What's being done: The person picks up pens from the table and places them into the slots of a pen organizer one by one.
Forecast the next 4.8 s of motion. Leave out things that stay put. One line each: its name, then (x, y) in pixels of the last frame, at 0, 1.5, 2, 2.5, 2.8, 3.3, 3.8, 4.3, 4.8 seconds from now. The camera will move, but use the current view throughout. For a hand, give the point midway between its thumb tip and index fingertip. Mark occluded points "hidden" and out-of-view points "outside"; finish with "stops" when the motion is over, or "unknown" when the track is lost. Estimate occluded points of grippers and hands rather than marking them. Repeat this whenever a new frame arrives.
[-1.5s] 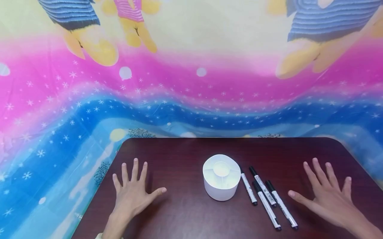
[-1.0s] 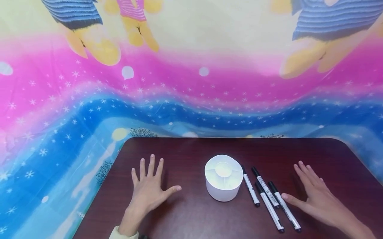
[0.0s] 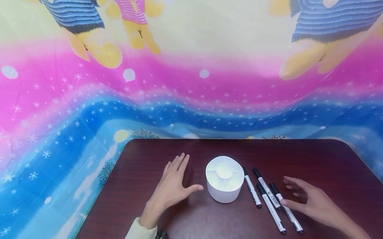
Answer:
white marker with black cap: (287, 208) (289, 208) (289, 197) (280, 187) (272, 179) (262, 159) (253, 154) (246, 154) (242, 156)
left hand: (197, 171) (215, 175) stops
right hand: (285, 189) (286, 200) (289, 190) (281, 184) (274, 175) (265, 156) (257, 152) (252, 152) (247, 153)

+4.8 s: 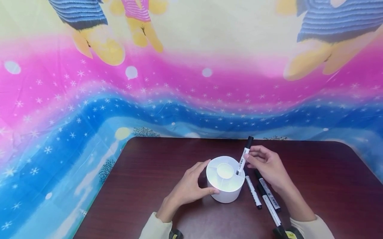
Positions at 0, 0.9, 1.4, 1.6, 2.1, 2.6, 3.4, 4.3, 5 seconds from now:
white marker with black cap: (244, 156) (237, 161) (215, 159) stops
white marker with black cap: (268, 191) (268, 191) (268, 191) (268, 191) (268, 191) (268, 191) (268, 191) (268, 190) (269, 179)
right hand: (248, 153) (241, 158) (245, 155) (247, 154) (258, 155) (268, 162) (270, 175) (266, 183) (270, 172)

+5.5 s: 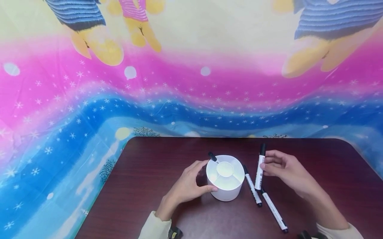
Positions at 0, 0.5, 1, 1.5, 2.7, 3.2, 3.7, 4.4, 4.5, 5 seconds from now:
white marker with black cap: (260, 167) (254, 157) (248, 157) (246, 159) (216, 158) stops
right hand: (264, 160) (257, 153) (253, 153) (251, 153) (246, 155) (249, 154) (256, 156) (269, 169) (269, 172) (271, 182)

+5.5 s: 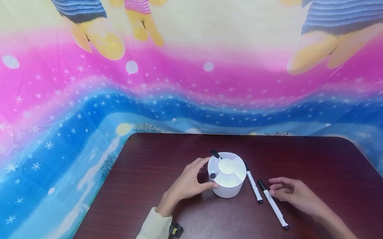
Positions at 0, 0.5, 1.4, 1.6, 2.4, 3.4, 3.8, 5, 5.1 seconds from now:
white marker with black cap: (273, 204) (273, 204) (272, 196) (268, 189) (259, 167) (251, 155) (249, 155) (244, 158) (244, 159)
right hand: (273, 187) (269, 192) (270, 185) (268, 177) (263, 159) (257, 148) (255, 148) (248, 151) (248, 151)

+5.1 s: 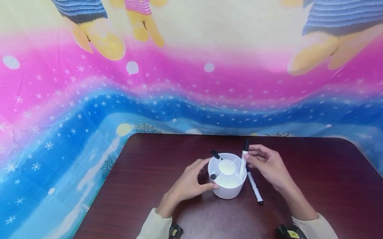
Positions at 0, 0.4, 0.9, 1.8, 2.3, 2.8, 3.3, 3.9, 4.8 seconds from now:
white marker with black cap: (244, 160) (242, 160) (219, 156) stops
white marker with black cap: (254, 187) (254, 187) (254, 187) (254, 187) (254, 187) (254, 187) (257, 188) (260, 174) (258, 154)
right hand: (248, 152) (246, 153) (248, 152) (259, 158) (259, 169) (253, 175) (253, 178) (260, 167) (262, 149)

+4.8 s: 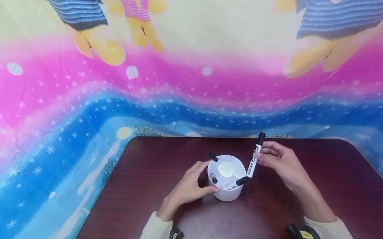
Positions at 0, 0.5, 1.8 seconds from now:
white marker with black cap: (256, 155) (250, 155) (243, 161)
right hand: (260, 150) (254, 151) (246, 156)

